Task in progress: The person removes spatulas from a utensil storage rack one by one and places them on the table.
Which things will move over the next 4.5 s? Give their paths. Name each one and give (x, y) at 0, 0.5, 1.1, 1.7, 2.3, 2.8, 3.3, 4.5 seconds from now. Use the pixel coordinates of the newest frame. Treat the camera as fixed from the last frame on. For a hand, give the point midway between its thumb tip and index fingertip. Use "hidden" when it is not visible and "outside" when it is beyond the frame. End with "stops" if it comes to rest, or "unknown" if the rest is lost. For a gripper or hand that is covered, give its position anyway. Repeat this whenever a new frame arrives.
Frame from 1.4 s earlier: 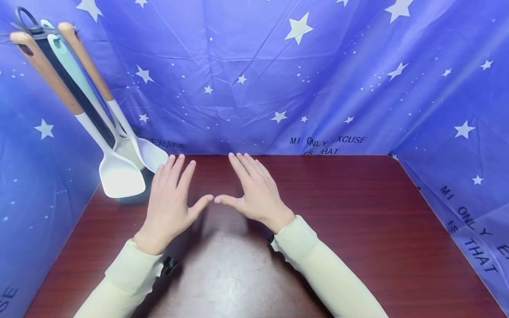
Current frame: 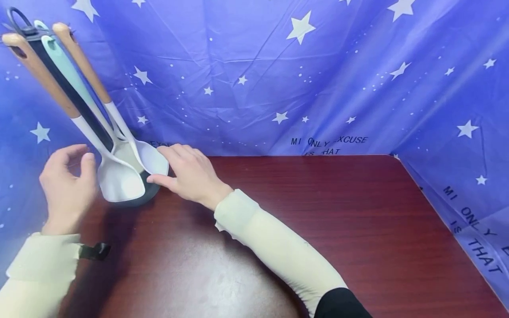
dark gray utensil rack: (90, 117) (90, 117) (89, 118) (89, 119) (93, 119) (99, 122) (104, 124) (125, 130)
white spatula with wooden handle: (84, 126) (84, 126) (82, 126) (84, 127) (90, 130) (97, 133) (107, 132) (137, 135)
white spatula with mint handle: (95, 109) (95, 109) (95, 109) (96, 110) (102, 110) (108, 113) (115, 113) (141, 117)
left hand: (92, 150) (92, 131) (108, 137) (110, 141) (111, 144) (116, 146) (123, 146) (144, 150)
right hand: (157, 165) (123, 161) (102, 157) (103, 150) (105, 153) (111, 155) (123, 155) (151, 155)

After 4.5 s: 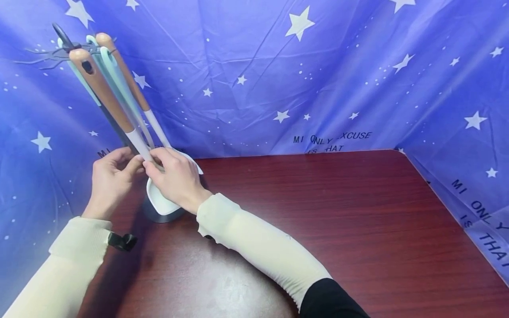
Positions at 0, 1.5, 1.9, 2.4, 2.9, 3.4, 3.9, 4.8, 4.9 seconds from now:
dark gray utensil rack: (124, 135) (157, 133) (166, 133) (176, 132) (187, 134) (193, 135) (201, 136) (216, 135) (216, 135)
white spatula with wooden handle: (137, 140) (174, 142) (185, 143) (196, 142) (206, 142) (212, 143) (222, 143) (240, 143) (241, 144)
white spatula with mint handle: (140, 122) (173, 120) (183, 121) (193, 119) (203, 120) (208, 119) (218, 119) (239, 119) (239, 119)
left hand: (145, 155) (178, 159) (186, 159) (194, 159) (204, 158) (208, 160) (217, 163) (230, 162) (231, 162)
right hand: (152, 160) (189, 164) (197, 163) (209, 162) (219, 163) (225, 165) (234, 165) (249, 166) (251, 166)

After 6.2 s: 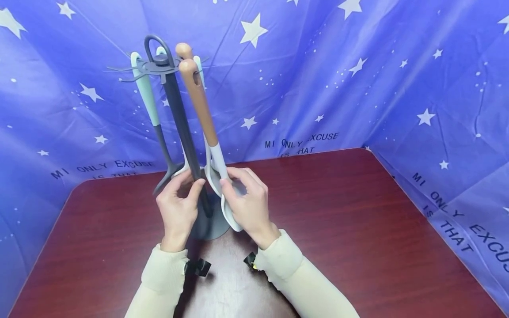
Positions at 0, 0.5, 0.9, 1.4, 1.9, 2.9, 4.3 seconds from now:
dark gray utensil rack: (190, 148) (194, 144) (198, 143) (205, 143) stops
white spatula with wooden handle: (216, 153) (218, 151) (223, 151) (230, 150) (230, 150) (236, 148) (266, 136)
white spatula with mint handle: (211, 128) (213, 125) (217, 123) (224, 125) stops
left hand: (205, 175) (209, 172) (213, 171) (219, 171) stops
right hand: (229, 175) (230, 174) (233, 174) (240, 173) (240, 174) (244, 172) (271, 160)

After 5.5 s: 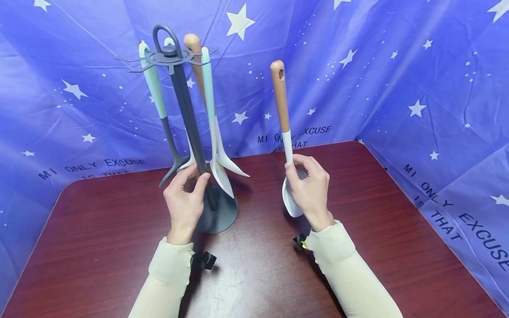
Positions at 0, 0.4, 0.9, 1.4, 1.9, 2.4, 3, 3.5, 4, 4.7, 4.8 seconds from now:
white spatula with wooden handle: (287, 140) (301, 142) (322, 143) (335, 147) (349, 147) (358, 148) (370, 156) (377, 162) (379, 169) (378, 174) (378, 174)
right hand: (296, 161) (310, 162) (330, 163) (344, 166) (358, 167) (371, 165) (387, 172) (392, 178) (395, 188) stops

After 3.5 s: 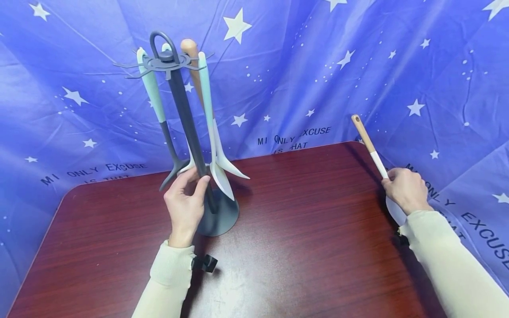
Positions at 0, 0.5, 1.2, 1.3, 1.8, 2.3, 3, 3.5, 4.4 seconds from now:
white spatula with wooden handle: (378, 162) (380, 169) (379, 174) (379, 174) (375, 176) (375, 179) (372, 181) stops
right hand: (393, 178) (397, 187) (398, 190) (397, 190) (396, 193) (397, 195) (393, 196) (394, 196) (366, 178)

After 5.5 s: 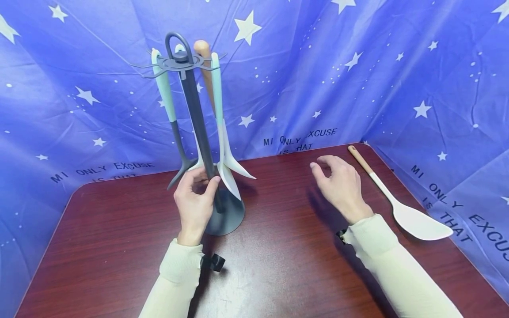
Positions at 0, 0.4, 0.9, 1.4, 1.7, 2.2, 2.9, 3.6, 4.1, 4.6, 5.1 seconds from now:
right hand: (322, 163) (312, 162) (300, 162) (294, 163) (290, 164) (279, 165) (261, 164) (239, 162) (232, 158) (227, 156) (226, 157)

